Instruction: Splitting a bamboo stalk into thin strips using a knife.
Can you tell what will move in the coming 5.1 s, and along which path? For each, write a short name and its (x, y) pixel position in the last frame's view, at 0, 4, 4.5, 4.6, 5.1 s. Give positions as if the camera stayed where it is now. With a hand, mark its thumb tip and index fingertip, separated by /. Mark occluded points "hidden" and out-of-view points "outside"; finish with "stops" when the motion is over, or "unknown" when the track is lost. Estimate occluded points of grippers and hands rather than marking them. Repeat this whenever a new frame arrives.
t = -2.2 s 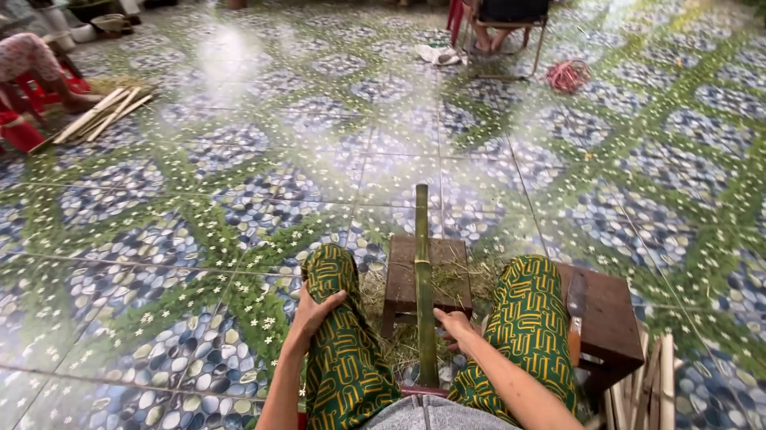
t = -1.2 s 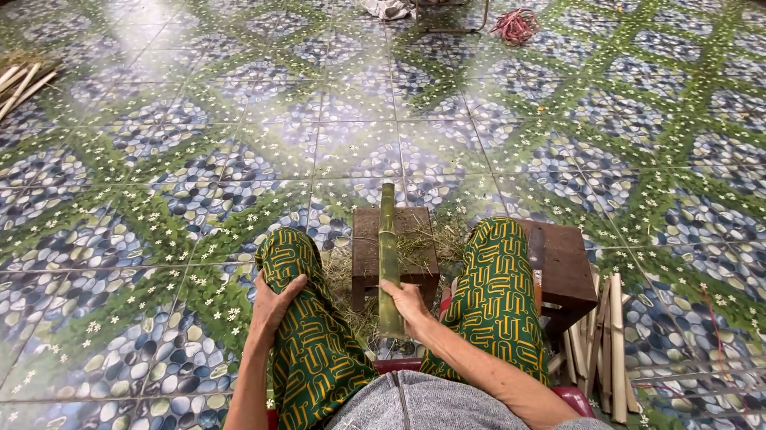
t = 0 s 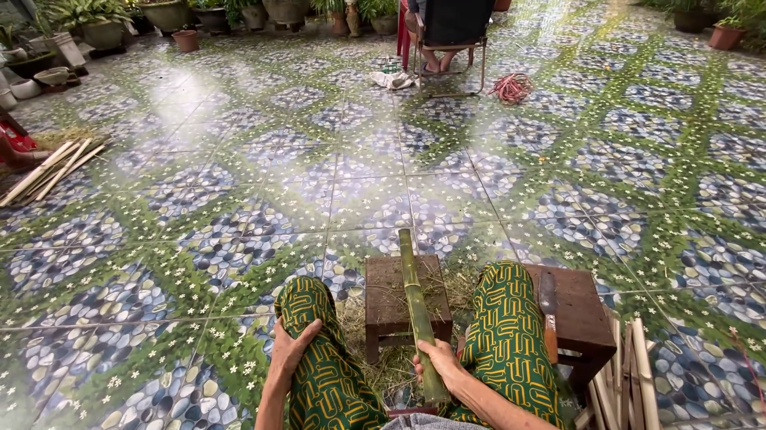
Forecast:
green bamboo stalk: (418, 307) (319, 332) (317, 329) (315, 330) (310, 326)
left hand: (317, 323)/(282, 318) (328, 324)/(312, 321) (327, 325)/(312, 320) (324, 326)/(309, 322) (315, 327)/(298, 321)

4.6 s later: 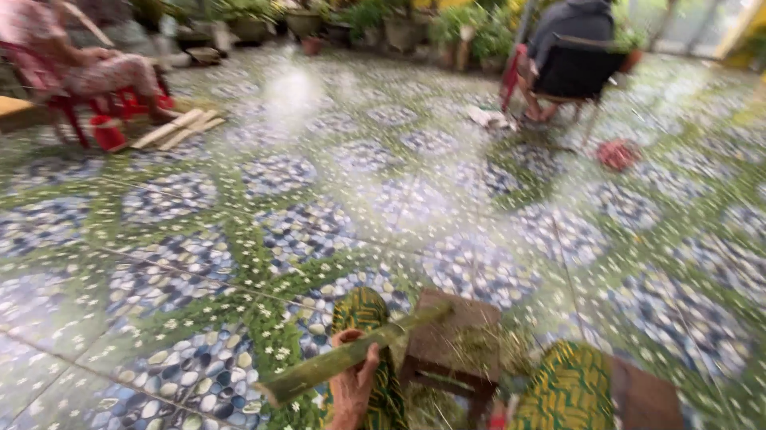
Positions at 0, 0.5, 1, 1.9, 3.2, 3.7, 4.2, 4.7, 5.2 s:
green bamboo stalk: (365, 348) (363, 342) (384, 331) (368, 350) (385, 354) (384, 353) stops
knife with orange wooden handle: hidden (612, 417) (612, 417) hidden (463, 351) (459, 352) stops
left hand: (375, 347)/(362, 337) (368, 345)/(353, 333) (371, 338)/(356, 330) (376, 344)/(361, 333) (395, 349)/(391, 342) (395, 348)/(391, 341) (393, 348)/(387, 336) stops

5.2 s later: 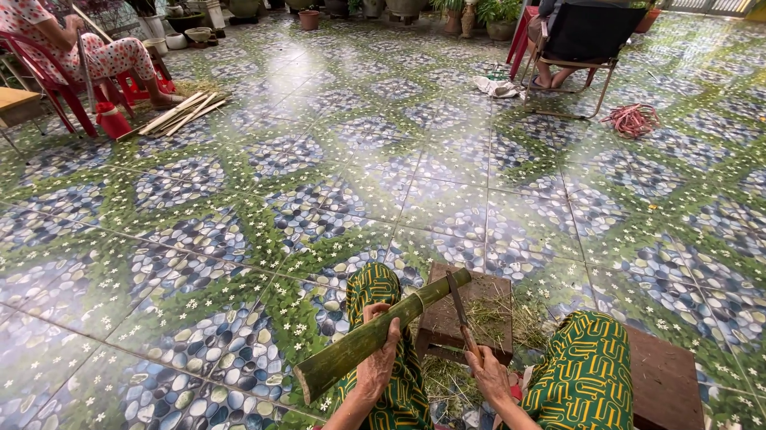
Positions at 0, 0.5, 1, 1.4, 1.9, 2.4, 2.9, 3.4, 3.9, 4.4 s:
green bamboo stalk: (387, 324) (387, 324) (386, 324) (386, 324) (387, 324) (389, 322) (386, 322) (390, 320) (402, 333) (391, 329)
knife with orange wooden handle: (464, 326) (465, 327) (464, 327) (465, 328) (465, 327) (473, 322) (498, 320) (488, 323) (490, 320) (490, 337)
left hand: (398, 321)/(391, 312) (398, 320)/(390, 312) (397, 320)/(389, 313) (396, 320)/(388, 312) (395, 319)/(387, 314) (395, 319)/(388, 312) (394, 321)/(386, 311) (395, 322)/(390, 308) (404, 332)/(406, 328) (395, 324)/(394, 319)
right hand: (468, 352)/(470, 352) (468, 352)/(470, 351) (467, 352)/(470, 351) (467, 353)/(470, 352) (469, 351)/(471, 353) (480, 343)/(482, 347) (496, 339)/(494, 345) (487, 339)/(487, 335) (484, 346)/(488, 350) (485, 362)/(486, 367)

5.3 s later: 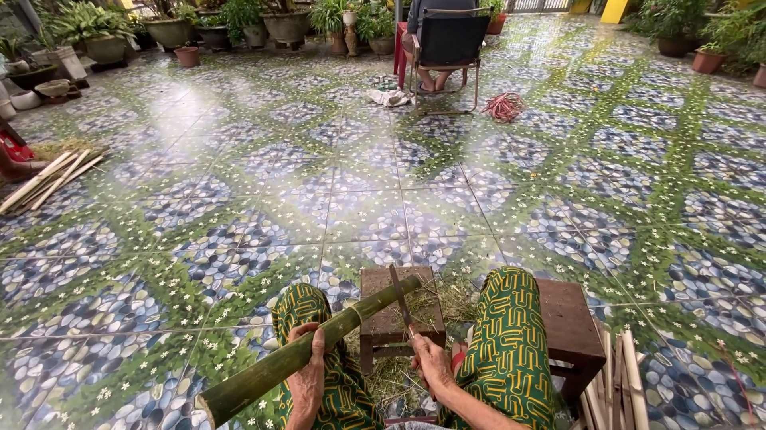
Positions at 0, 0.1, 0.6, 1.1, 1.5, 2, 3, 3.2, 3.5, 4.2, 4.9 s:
green bamboo stalk: (321, 337) (321, 337) (319, 337) (318, 336) (320, 334) (315, 335) (327, 309) (326, 310) (325, 313) (307, 328) (305, 331)
knife with orange wooden handle: (408, 322) (406, 324) (403, 324) (409, 319) (413, 327) (426, 336) (408, 327) (407, 328) (413, 337) (408, 316) (401, 307)
left hand: (320, 335)/(316, 326) (320, 335)/(316, 326) (321, 334)/(318, 326) (318, 334)/(312, 322) (326, 328)/(319, 317) (321, 327)/(320, 317) (294, 328)/(291, 324) (296, 327)/(293, 327) (297, 325)/(296, 323) (316, 322)/(306, 318) (318, 326)/(314, 322)
right hand: (418, 339)/(408, 343) (415, 340)/(406, 347) (412, 340)/(403, 347) (414, 336)/(412, 340) (417, 334)/(419, 335) (424, 336)/(424, 336) (403, 332)/(409, 332) (404, 332)/(410, 331) (408, 342)/(412, 340) (411, 321)/(408, 318) (410, 322)/(401, 305)

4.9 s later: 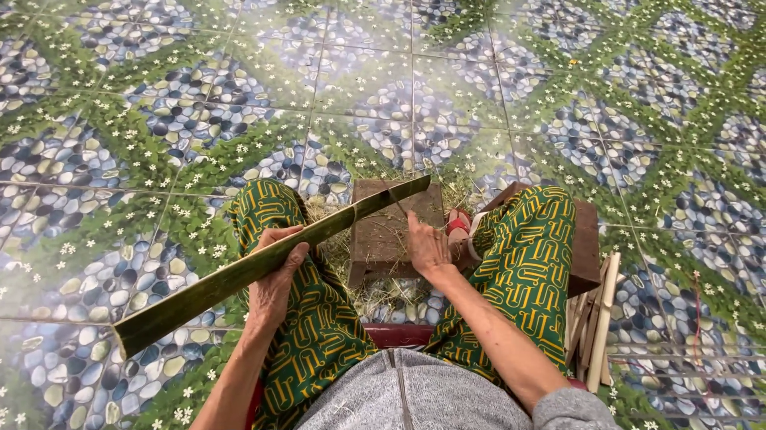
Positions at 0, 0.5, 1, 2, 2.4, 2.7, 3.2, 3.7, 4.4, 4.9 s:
knife with orange wooden handle: (407, 217) (407, 212) (439, 205) (444, 203) (424, 200) (434, 202) (450, 204) (433, 203) (413, 222) (416, 239)
right hand: (414, 236)/(406, 215) (421, 232)/(411, 215) (435, 221)/(434, 215) (449, 214)/(443, 218) (430, 202)/(432, 210) (439, 206)/(438, 215) (452, 211)/(445, 220) (441, 223)/(444, 204) (407, 223)/(400, 219) (409, 251)/(404, 246)

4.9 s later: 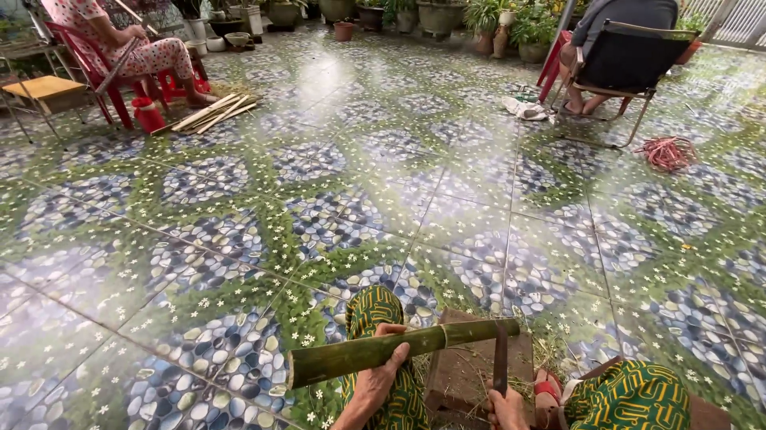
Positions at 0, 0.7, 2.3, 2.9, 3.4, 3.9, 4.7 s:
green bamboo stalk: (405, 345) (406, 345) (411, 341) (398, 335) (413, 306) (397, 322) (383, 343)
knife with orange wooden handle: (500, 382) (499, 383) (494, 384) (479, 390) (486, 408) (485, 405) (485, 389)
left hand: (407, 344)/(405, 334) (406, 341)/(405, 330) (412, 337)/(410, 328) (398, 331)/(398, 320) (427, 307)/(428, 296) (434, 342)/(423, 324) (409, 346)/(392, 328)
right hand: (491, 393)/(486, 386) (490, 391)/(486, 387) (488, 390)/(482, 387) (475, 396)/(473, 402) (483, 408)/(481, 415) (479, 402)/(469, 411) (475, 401)/(478, 394)

